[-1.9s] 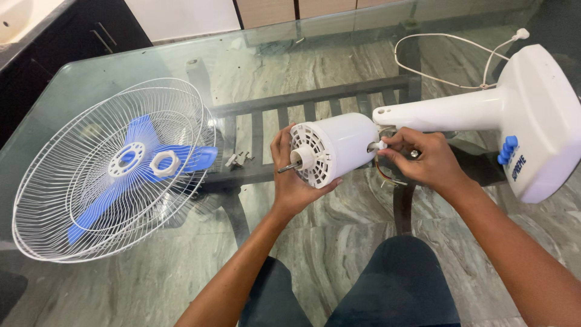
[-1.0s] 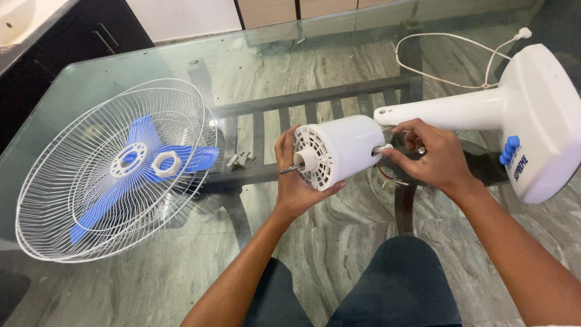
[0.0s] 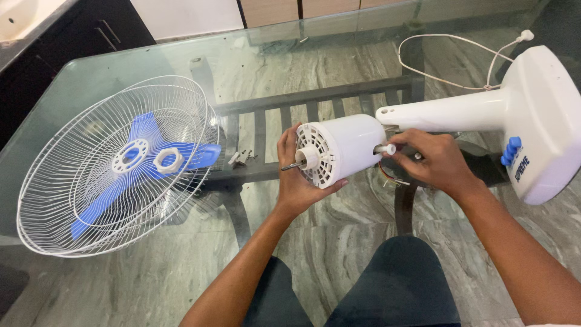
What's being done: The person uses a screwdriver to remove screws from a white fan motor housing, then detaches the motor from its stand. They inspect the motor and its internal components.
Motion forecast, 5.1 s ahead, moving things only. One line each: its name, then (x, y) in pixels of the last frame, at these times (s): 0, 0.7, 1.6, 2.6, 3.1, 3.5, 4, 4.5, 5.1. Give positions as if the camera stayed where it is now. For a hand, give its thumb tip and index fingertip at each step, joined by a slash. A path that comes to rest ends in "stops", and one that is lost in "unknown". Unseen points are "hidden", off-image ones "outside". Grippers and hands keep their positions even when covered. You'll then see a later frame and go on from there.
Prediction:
white fan motor housing: (340, 150) (334, 151) (332, 152) (356, 158) (351, 170) (352, 172) (355, 172) stops
left hand: (346, 181)/(296, 124) (339, 183)/(308, 133) (343, 174)/(306, 139) (355, 189)/(289, 132) (349, 188)/(324, 139) (347, 181)/(330, 142) (349, 174)/(338, 145) (349, 172)/(336, 144) (354, 174)/(331, 142)
right hand: (389, 158)/(391, 142) (372, 166)/(383, 136) (363, 173)/(370, 141) (381, 161)/(391, 154) (394, 151)/(399, 158) (393, 153)/(400, 163) (396, 150)/(403, 168) (395, 146)/(404, 160) (399, 141)/(408, 158)

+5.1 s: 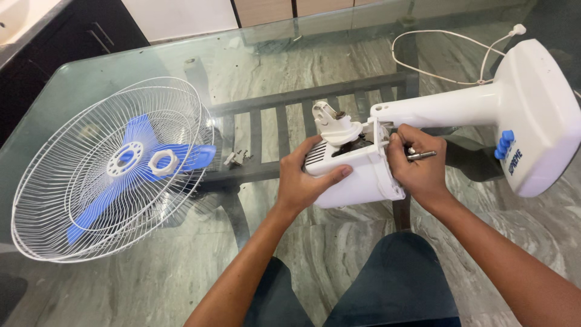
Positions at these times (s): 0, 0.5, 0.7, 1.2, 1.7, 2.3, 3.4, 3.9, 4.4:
white fan motor housing: (352, 167) (339, 160) (321, 157) (323, 160) (331, 167) (330, 165) (331, 163) (331, 159) (332, 155)
left hand: (349, 170)/(326, 139) (336, 160)/(313, 134) (327, 164)/(298, 130) (329, 177)/(301, 132) (343, 195)/(324, 143) (338, 188)/(323, 139) (342, 182)/(325, 136) (323, 182)/(303, 126) (319, 168)/(295, 120)
right hand: (393, 136)/(402, 154) (396, 133)/(399, 126) (390, 140)/(406, 120) (352, 180)/(369, 121) (352, 196)/(355, 140) (351, 191)/(354, 135) (352, 197)/(361, 128) (361, 187)/(373, 138) (370, 193)/(368, 128)

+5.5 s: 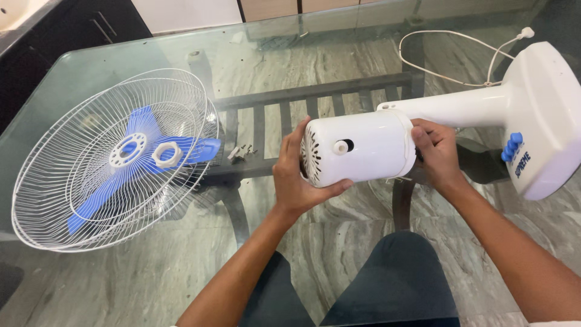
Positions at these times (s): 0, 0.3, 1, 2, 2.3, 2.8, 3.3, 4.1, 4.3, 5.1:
white fan motor housing: (358, 147) (355, 150) (344, 135) (357, 149) (340, 152) (345, 149) (353, 148) (352, 147) (346, 145) (355, 139)
left hand: (352, 181)/(306, 116) (341, 170)/(299, 117) (321, 141)/(292, 112) (332, 154)/(305, 116) (310, 141)/(306, 127) (318, 159)/(301, 121) (335, 177)/(301, 116) (331, 181)/(297, 119) (327, 182)/(291, 117) (336, 176)/(301, 110)
right hand: (417, 129)/(399, 130) (417, 136)/(393, 134) (396, 139)/(395, 121) (418, 127)/(412, 123) (392, 133)/(387, 122) (402, 127)/(393, 127) (415, 123)/(407, 127) (419, 131)/(403, 118) (398, 152)/(391, 126) (419, 133)/(397, 132)

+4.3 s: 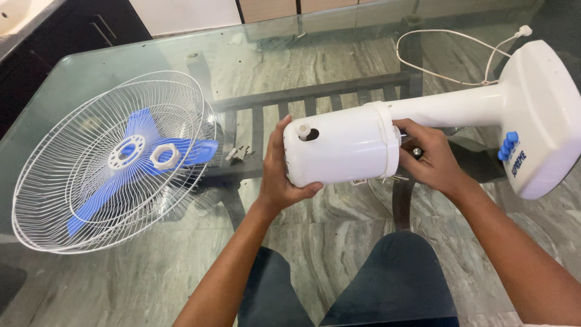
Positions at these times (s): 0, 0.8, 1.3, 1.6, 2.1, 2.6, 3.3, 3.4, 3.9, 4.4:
white fan motor housing: (342, 145) (351, 139) (349, 143) (351, 141) (350, 143) (348, 158) (313, 138) (314, 137) (308, 133) (312, 129)
left hand: (324, 182)/(287, 117) (333, 177)/(297, 111) (327, 176)/(294, 111) (335, 178)/(298, 113) (331, 178)/(298, 113) (324, 195)/(328, 148) (283, 160)/(287, 110) (276, 155)/(278, 106) (342, 165)/(343, 132) (340, 163)/(341, 146)
right hand: (394, 151)/(388, 126) (415, 133)/(393, 132) (408, 129)/(401, 141) (410, 128)/(399, 129) (411, 126)/(401, 135) (399, 137)/(403, 148) (364, 156)/(366, 155) (363, 159)/(363, 157) (347, 176)/(352, 174) (343, 169)/(358, 175)

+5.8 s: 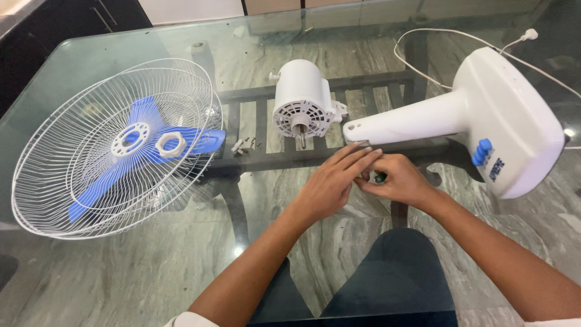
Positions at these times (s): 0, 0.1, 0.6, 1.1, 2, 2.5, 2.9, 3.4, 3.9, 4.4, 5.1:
white fan stand with blue buttons and cord: (475, 118) (475, 118) (467, 118) (475, 107) (470, 102) (468, 99) (468, 96) (474, 97) (467, 103) (468, 106) (503, 102)
left hand: (350, 179)/(372, 151) (348, 179)/(366, 153) (323, 142)/(333, 135) (312, 135)/(324, 129) (315, 137)/(333, 142) (350, 155)/(369, 150) (363, 165)/(378, 154) (342, 154)/(356, 141) (350, 158)/(361, 146) (354, 177)/(380, 146) (326, 153)/(332, 142)
right hand: (359, 183)/(362, 174) (360, 183)/(363, 171) (387, 153)/(389, 117) (407, 129)/(414, 97) (419, 127)/(425, 95) (428, 112)/(447, 80) (427, 110)/(450, 75) (425, 116)/(436, 91) (410, 129)/(415, 105) (411, 132)/(416, 108) (451, 126)/(452, 102)

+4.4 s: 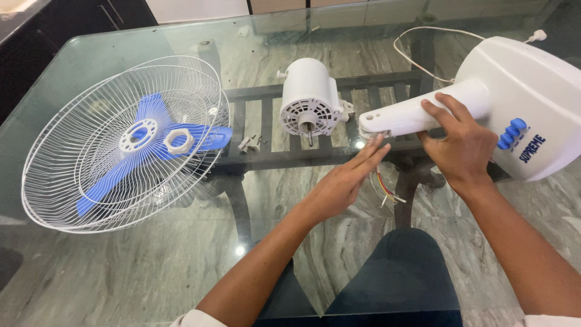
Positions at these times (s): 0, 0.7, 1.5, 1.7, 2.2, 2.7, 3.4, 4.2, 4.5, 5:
white fan motor housing: (310, 98) (310, 98) (310, 98) (310, 98) (314, 96) (315, 97) (321, 122) (317, 126) (313, 127) (320, 122)
white fan stand with blue buttons and cord: (481, 104) (515, 101) (502, 100) stops
left hand: (363, 175)/(391, 144) (335, 151)/(342, 139) (304, 130)/(301, 135) (306, 130)/(303, 135) (305, 133)/(308, 131) (307, 135)/(309, 133) (289, 125)/(275, 114) (305, 123)/(279, 103) (336, 148)/(323, 118) (330, 145)/(334, 119)
right hand: (421, 131)/(427, 107) (461, 126)/(462, 102) (411, 128)/(409, 116) (388, 133)/(388, 125) (303, 135)/(326, 130) (313, 123)/(331, 121) (346, 146)/(346, 131) (340, 154)/(352, 137) (347, 140)/(355, 120) (339, 142)/(345, 114)

